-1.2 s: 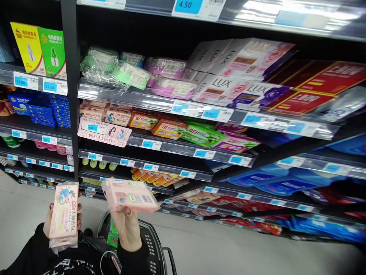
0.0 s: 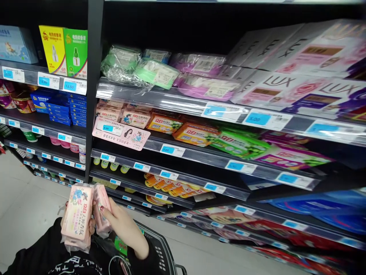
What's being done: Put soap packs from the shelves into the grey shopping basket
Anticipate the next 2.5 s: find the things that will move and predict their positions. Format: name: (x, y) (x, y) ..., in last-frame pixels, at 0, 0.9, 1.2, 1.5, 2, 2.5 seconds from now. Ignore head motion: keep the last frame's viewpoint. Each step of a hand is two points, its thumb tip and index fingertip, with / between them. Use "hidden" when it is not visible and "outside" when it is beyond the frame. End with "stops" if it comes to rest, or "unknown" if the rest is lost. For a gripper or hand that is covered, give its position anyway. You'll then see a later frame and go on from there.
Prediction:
pink soap pack: (102, 209) (129, 217) (137, 227) (142, 204) (158, 231) (156, 215)
pink soap pack: (78, 212) (76, 220) (75, 223) (73, 220) (73, 218) (74, 217)
pink soap pack: (76, 242) (97, 204) (100, 209) (99, 208) (99, 205) (99, 205)
right hand: (103, 206)/(100, 208) (143, 223)/(115, 199) (157, 226)/(118, 202) (159, 201)/(136, 187) (168, 261)/(137, 193) (152, 218)/(149, 192)

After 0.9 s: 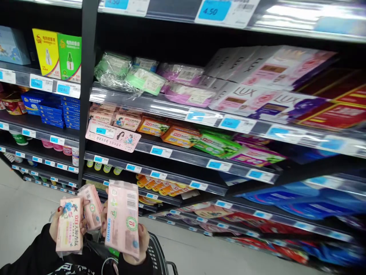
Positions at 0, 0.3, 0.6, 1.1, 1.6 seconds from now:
pink soap pack: (122, 218) (131, 228) (135, 204) (150, 229) (148, 215)
right hand: (136, 223)/(110, 201) (149, 225)/(113, 204) (151, 201)/(129, 187) (160, 257)/(130, 194) (145, 218)/(141, 192)

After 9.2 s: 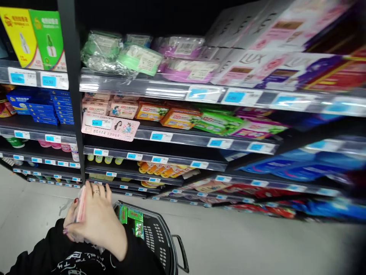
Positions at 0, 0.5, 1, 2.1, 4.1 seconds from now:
pink soap pack: (81, 206) (74, 204) (106, 211) (150, 227) (126, 211)
right hand: (66, 226)/(84, 182) (75, 217)/(78, 188) (119, 201)/(118, 190) (176, 221)/(162, 210) (136, 210)/(136, 213)

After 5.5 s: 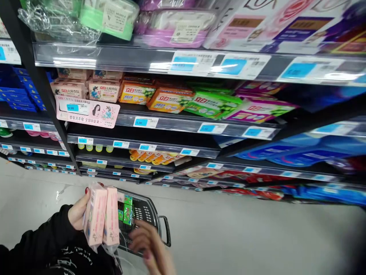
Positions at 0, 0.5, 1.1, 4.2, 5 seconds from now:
pink soap pack: (95, 216) (91, 208) (69, 199) (106, 196) (46, 207)
pink soap pack: (112, 218) (120, 218) (164, 226) (130, 198) hidden
left hand: (91, 189)/(105, 189) (84, 181)/(104, 187) (67, 177)/(79, 176) (98, 175)/(118, 183) (46, 184)/(64, 208)
right hand: (143, 247)/(135, 223) (129, 218)/(125, 203) (168, 220)/(139, 213) (144, 197)/(136, 191) unknown

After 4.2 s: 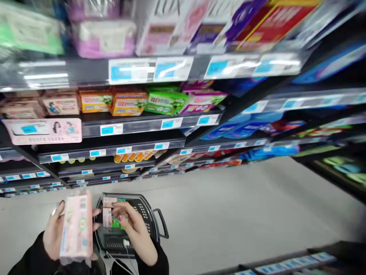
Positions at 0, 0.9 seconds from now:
pink soap pack: (77, 226) outside
left hand: (67, 203)/(90, 205) outside/(16, 269)

